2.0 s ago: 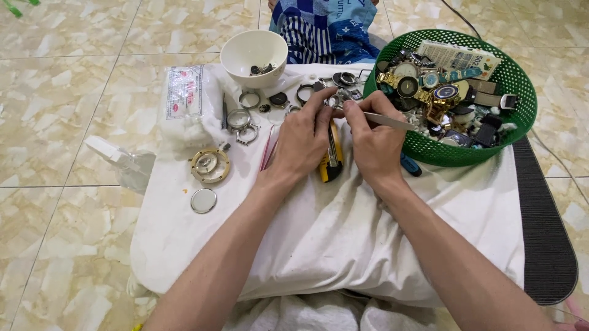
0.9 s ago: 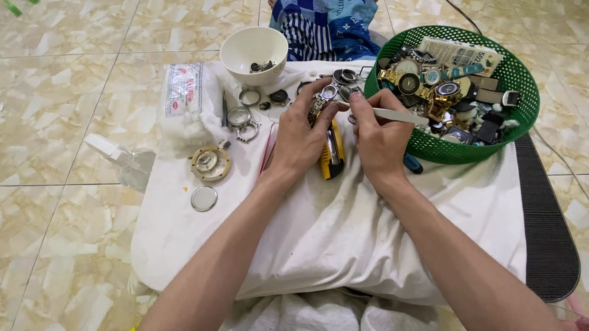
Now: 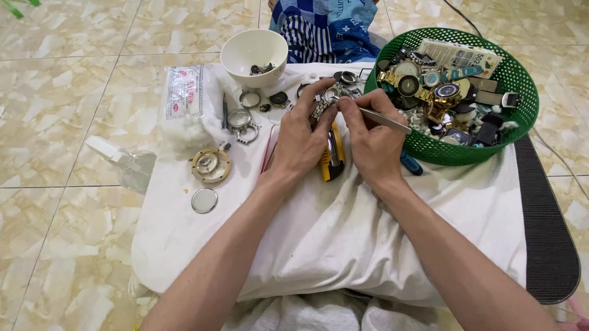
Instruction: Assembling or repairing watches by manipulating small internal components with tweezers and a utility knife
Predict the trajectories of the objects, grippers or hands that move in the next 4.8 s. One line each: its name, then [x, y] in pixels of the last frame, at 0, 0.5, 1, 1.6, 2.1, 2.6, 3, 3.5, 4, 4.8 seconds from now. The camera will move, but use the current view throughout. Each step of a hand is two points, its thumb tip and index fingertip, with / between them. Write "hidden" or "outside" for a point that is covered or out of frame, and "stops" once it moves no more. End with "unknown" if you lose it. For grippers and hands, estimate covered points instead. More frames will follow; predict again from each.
silver metal-band watch: [328, 96] [322, 92] [313, 92] [315, 94] [324, 94] [325, 96] [326, 95] [327, 96] [327, 96] [343, 97]
steel tweezers: [375, 116] [379, 114] [379, 114] [380, 113] [376, 113] [372, 113] [381, 115] [378, 114] [385, 113] [377, 98]
left hand: [334, 111]/[332, 79] [328, 108]/[324, 73] [324, 95]/[319, 78] [304, 93]/[316, 89] [319, 98]/[330, 85] [301, 82]/[339, 84] [308, 88]/[339, 85] [322, 97]/[340, 89] [319, 98]/[340, 90] [343, 112]/[341, 107]
right hand: [343, 99]/[349, 108] [349, 96]/[352, 109] [352, 93]/[354, 108] [354, 93]/[358, 108] [346, 96]/[353, 106] [335, 98]/[345, 107] [351, 97]/[355, 110] [349, 95]/[353, 107] [363, 93]/[359, 113] [355, 100]/[348, 88]

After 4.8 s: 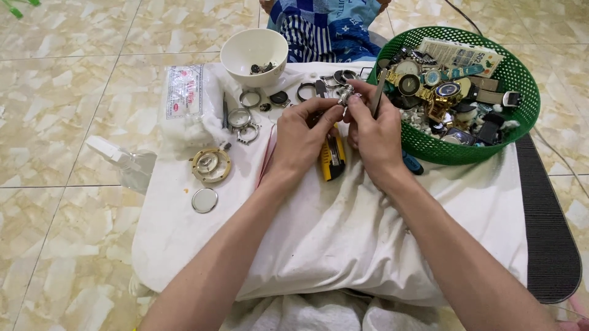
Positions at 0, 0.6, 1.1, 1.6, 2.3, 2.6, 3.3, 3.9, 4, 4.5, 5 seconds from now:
silver metal-band watch: [343, 95] [342, 98] [346, 99] [343, 99] [342, 96] [342, 98] [340, 95] [329, 96] [325, 99] [302, 111] [300, 112]
steel tweezers: [377, 96] [374, 100] [378, 93] [375, 96] [376, 96] [376, 96] [378, 96] [372, 102] [367, 104] [369, 103] [360, 105]
left hand: [343, 110]/[341, 105] [334, 104]/[331, 103] [344, 112]/[343, 105] [337, 110]/[334, 106] [331, 104]/[333, 89] [333, 105]/[337, 94] [330, 102]/[328, 96] [330, 100]/[327, 90] [330, 98]/[329, 92] [292, 93]/[299, 94] [303, 100]/[307, 75]
right hand: [355, 98]/[348, 86] [354, 99]/[350, 89] [361, 96]/[347, 85] [355, 100]/[344, 87] [354, 101]/[344, 88] [354, 101]/[344, 89] [356, 102]/[346, 83] [351, 104]/[339, 95] [348, 108]/[336, 103] stops

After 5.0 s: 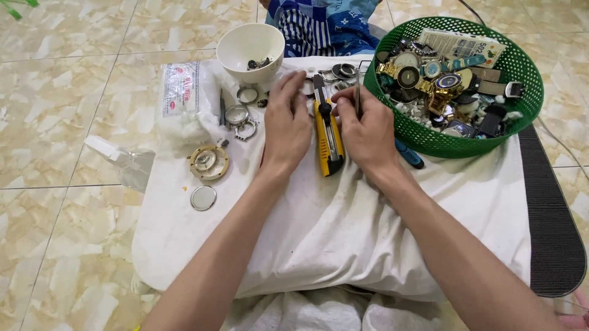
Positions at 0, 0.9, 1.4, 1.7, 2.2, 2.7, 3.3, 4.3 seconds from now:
steel tweezers: [358, 99] [339, 93] [340, 96] [334, 94] [333, 96] [334, 98] [333, 99] [352, 98]
black watch with black strap: [491, 120] [491, 120] [491, 120] [491, 120] [491, 120] hidden hidden [310, 82]
left hand: [300, 95]/[304, 69] [465, 146]/[454, 136] [467, 162]/[458, 124] [470, 166]/[473, 127] [464, 128]/[481, 134] [462, 117]/[463, 126] [473, 122]/[466, 132] [295, 73]/[298, 73]
right hand: [345, 103]/[334, 102] [333, 108]/[338, 88] [337, 107]/[338, 88] [333, 111]/[335, 90] [330, 111]/[331, 91] [332, 111]/[332, 91] [332, 112]/[332, 91] [341, 108]/[335, 92]

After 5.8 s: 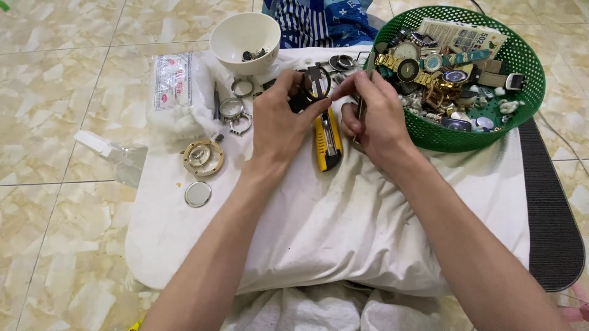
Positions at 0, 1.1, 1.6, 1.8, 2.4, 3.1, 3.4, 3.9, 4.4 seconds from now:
steel tweezers: [361, 106] [341, 95] [340, 91] [345, 89] [344, 89] [344, 92] [344, 92] [359, 90] [329, 110]
black watch with black strap: [313, 85] [296, 100] [294, 85] [317, 96] [310, 92] [319, 126] [316, 130] [309, 109] [313, 102]
left hand: [334, 100]/[308, 84] [315, 124]/[292, 102] [283, 93]/[283, 78] [311, 96]/[300, 79] [288, 88]/[287, 75] [317, 111]/[310, 95] [299, 141]/[297, 96] [307, 103]/[313, 88] [315, 112]/[312, 98]
right hand: [361, 73]/[345, 86] [340, 113]/[350, 99] [333, 111]/[347, 96] [347, 100]/[350, 92] [344, 103]/[347, 100] [340, 103]/[345, 101] [340, 104]/[345, 101] [348, 83]/[348, 94] [333, 112]/[328, 107]

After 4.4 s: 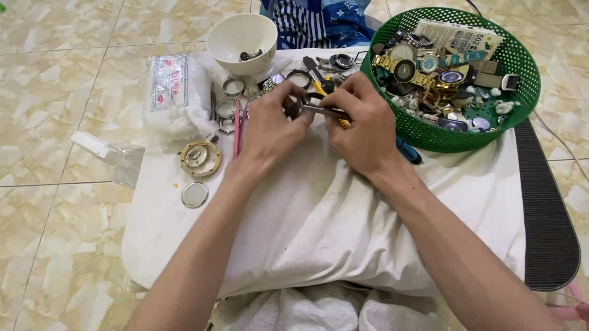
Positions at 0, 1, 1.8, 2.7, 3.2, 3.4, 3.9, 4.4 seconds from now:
steel tweezers: [325, 110] [371, 93] [349, 105] [348, 103] [356, 95] [344, 96] [348, 96] [309, 95]
black watch with black strap: [308, 103] [313, 114] [311, 114] [310, 113] [314, 113] [314, 114] [304, 113] [304, 113]
left hand: [310, 113]/[308, 98] [324, 126]/[306, 104] [325, 124]/[307, 106] [326, 123]/[304, 105] [327, 125]/[308, 106] [327, 126]/[308, 104] [311, 97]/[310, 90] [293, 86]/[295, 72]
right hand: [328, 113]/[324, 107] [340, 89]/[329, 100] [321, 101]/[331, 98] [327, 100]/[333, 96] [331, 96]/[338, 90] [321, 103]/[329, 90] [337, 93]/[341, 91] [320, 112]/[321, 106]

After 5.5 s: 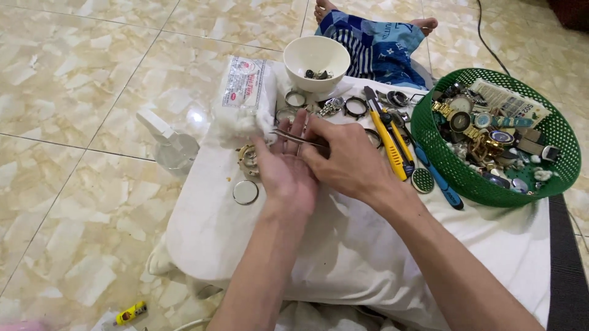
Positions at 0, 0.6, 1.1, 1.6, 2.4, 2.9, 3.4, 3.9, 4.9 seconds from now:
steel tweezers: [298, 139] [298, 145] [314, 138] [302, 141] [324, 125] [323, 132] [295, 136] stops
small tuft of white cotton: [267, 129] [272, 131] [276, 130] [278, 129] [306, 109] [302, 119] [277, 134] [274, 128] [278, 133]
left hand: [248, 136]/[285, 122] [262, 126]/[277, 115] [260, 121]/[271, 106] [267, 122]/[281, 108] [298, 106]/[308, 99] [292, 119]/[296, 114] [277, 136]/[280, 127] [267, 130]/[278, 126] [280, 131]/[291, 132]
right hand: [302, 147]/[305, 144] [308, 154]/[310, 156] [325, 150]/[327, 158] [310, 150]/[311, 153] [334, 137]/[332, 146] [335, 146]/[332, 154] [310, 148]/[308, 153] [320, 148]/[318, 155] [311, 144]/[317, 156]

